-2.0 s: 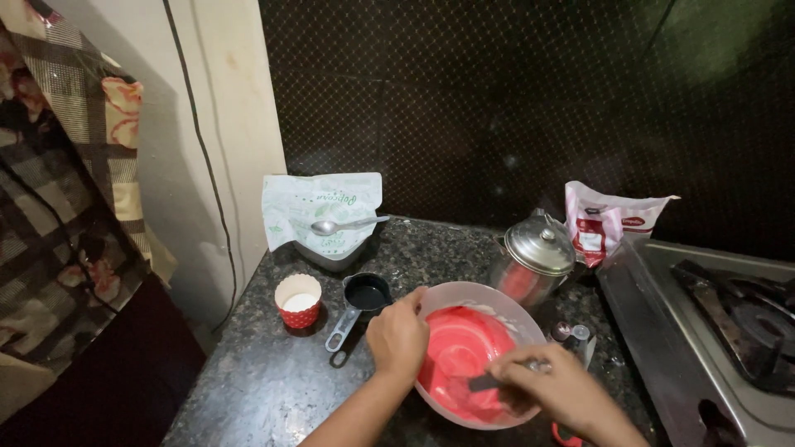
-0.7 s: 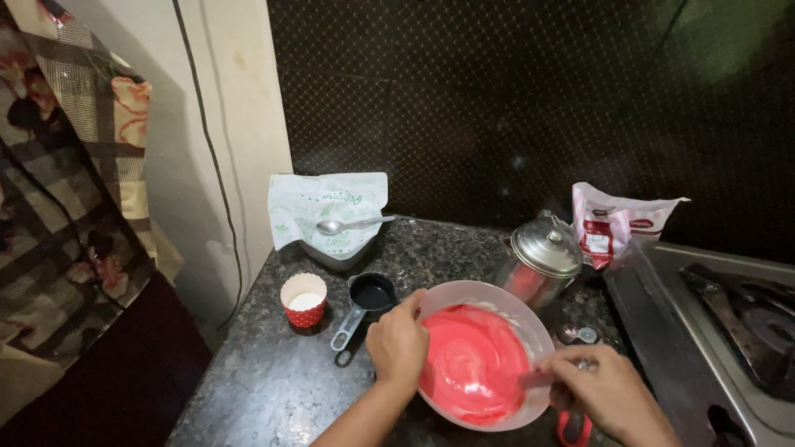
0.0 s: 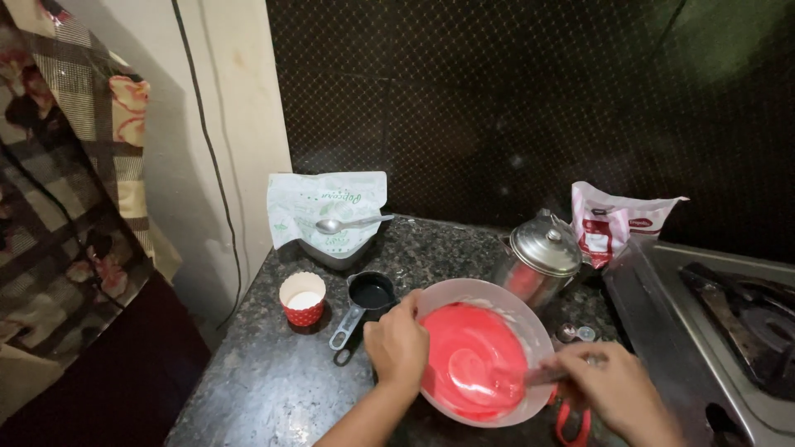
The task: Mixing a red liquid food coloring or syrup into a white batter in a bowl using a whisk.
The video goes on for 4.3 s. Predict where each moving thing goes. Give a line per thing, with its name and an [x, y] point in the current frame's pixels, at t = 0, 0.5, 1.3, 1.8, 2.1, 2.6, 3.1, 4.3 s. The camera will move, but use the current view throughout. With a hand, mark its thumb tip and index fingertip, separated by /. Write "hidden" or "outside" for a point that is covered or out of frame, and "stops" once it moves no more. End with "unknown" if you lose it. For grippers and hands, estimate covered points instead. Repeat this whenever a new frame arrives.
metal wire whisk: [542, 375] [484, 332] [473, 345] [509, 387] [477, 348] [512, 388] [514, 354] [495, 360]
right hand: [551, 355]/[549, 369] [510, 333]/[497, 324] [493, 341]/[476, 335] [511, 367]/[511, 383] [487, 346]/[478, 342] [512, 366]/[507, 383] [521, 350]/[521, 350] [530, 342]/[507, 351]

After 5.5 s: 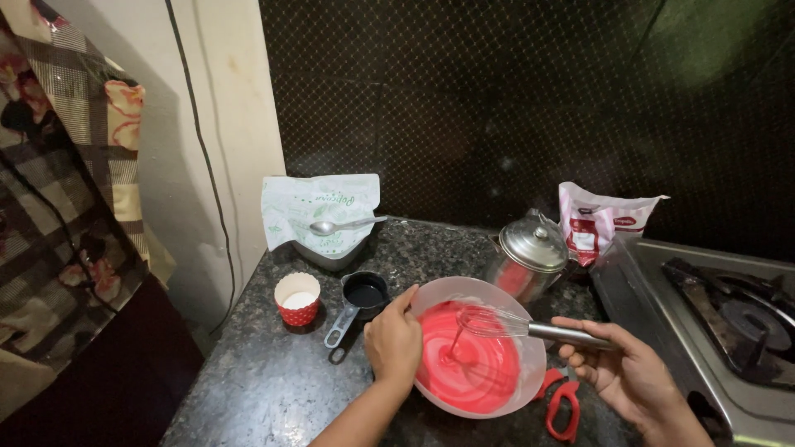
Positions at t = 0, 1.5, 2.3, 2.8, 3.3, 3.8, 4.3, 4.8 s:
metal wire whisk: [539, 330] [475, 363] [512, 372] [466, 329] [519, 347] [485, 365] [492, 316] [496, 376]
right hand: [597, 325]/[560, 323] [481, 347]/[478, 361] [521, 349]/[518, 362] [480, 321]/[470, 324] [522, 335]/[525, 341] [492, 338]/[486, 359] [499, 298]/[499, 310] [500, 350]/[496, 365]

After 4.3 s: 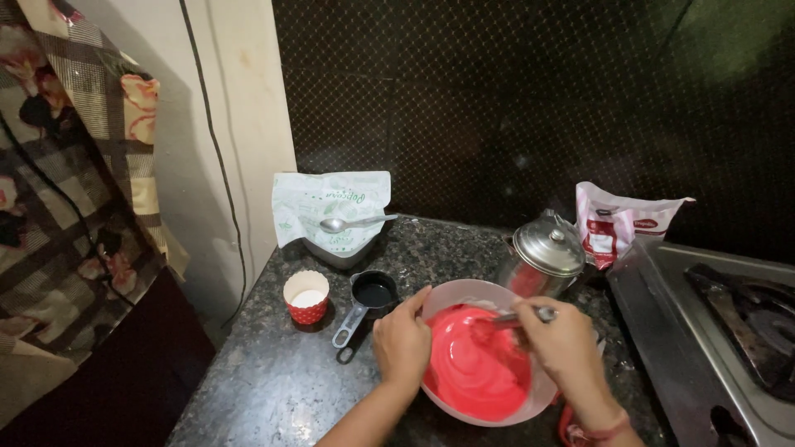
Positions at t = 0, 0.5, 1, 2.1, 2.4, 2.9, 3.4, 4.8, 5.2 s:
metal wire whisk: [507, 320] [511, 384] [522, 330] [539, 332] [514, 307] [483, 300] [545, 372] [521, 370] [479, 351]
right hand: [515, 302]/[514, 315] [516, 357]/[511, 371] [550, 312]/[531, 320] [538, 321]/[534, 330] [517, 292]/[520, 302] [477, 289]/[476, 298] [541, 359]/[540, 365] [510, 367]/[509, 375] [470, 351]/[462, 352]

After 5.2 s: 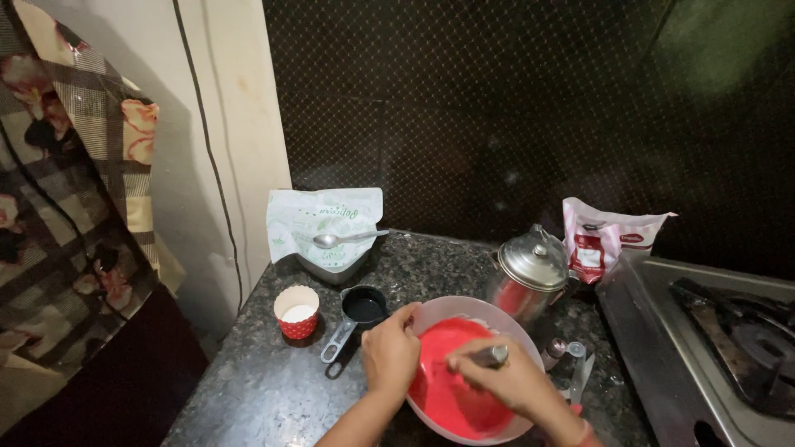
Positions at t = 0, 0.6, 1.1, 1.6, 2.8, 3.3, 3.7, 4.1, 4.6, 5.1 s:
metal wire whisk: [466, 363] [471, 369] [461, 361] [473, 348] [515, 364] [491, 388] [486, 346] [511, 386] [480, 324] [466, 391]
right hand: [456, 363]/[449, 364] [454, 373]/[451, 378] [453, 365]/[450, 360] [463, 349]/[458, 341] [504, 364]/[504, 369] [480, 389]/[471, 394] [475, 346]/[470, 346] [504, 386]/[497, 390] [476, 317]/[473, 321] [454, 406]/[449, 400]

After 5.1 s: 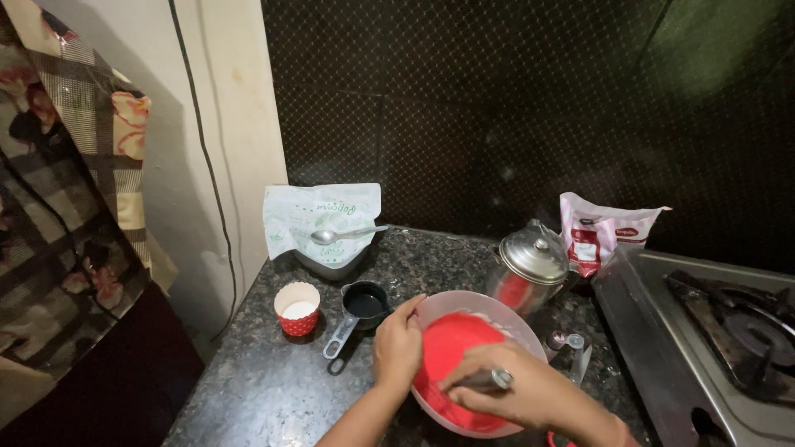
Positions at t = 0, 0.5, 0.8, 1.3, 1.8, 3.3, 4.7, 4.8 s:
metal wire whisk: [470, 384] [533, 355] [483, 323] [524, 374] [471, 338] [530, 349] [525, 345] [514, 337]
right hand: [459, 399]/[453, 393] [528, 355]/[521, 352] [479, 319]/[470, 315] [524, 369]/[514, 373] [461, 338]/[451, 339] [527, 334]/[527, 352] [521, 339]/[518, 348] [505, 334]/[502, 338]

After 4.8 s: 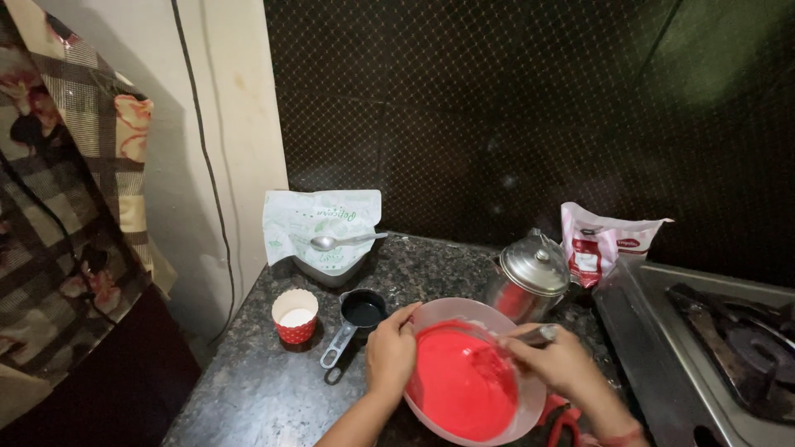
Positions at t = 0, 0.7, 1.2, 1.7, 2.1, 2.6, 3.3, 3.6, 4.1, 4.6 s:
metal wire whisk: [512, 346] [484, 342] [506, 353] [512, 376] [473, 352] [503, 345] [517, 337] [542, 329] [558, 323] [539, 337]
right hand: [503, 344]/[499, 348] [473, 340]/[468, 343] [499, 346]/[505, 355] [507, 374]/[499, 380] [459, 352]/[451, 352] [493, 342]/[495, 352] [539, 321]/[513, 331] [571, 311]/[539, 317] [585, 308]/[552, 312] [551, 322]/[531, 330]

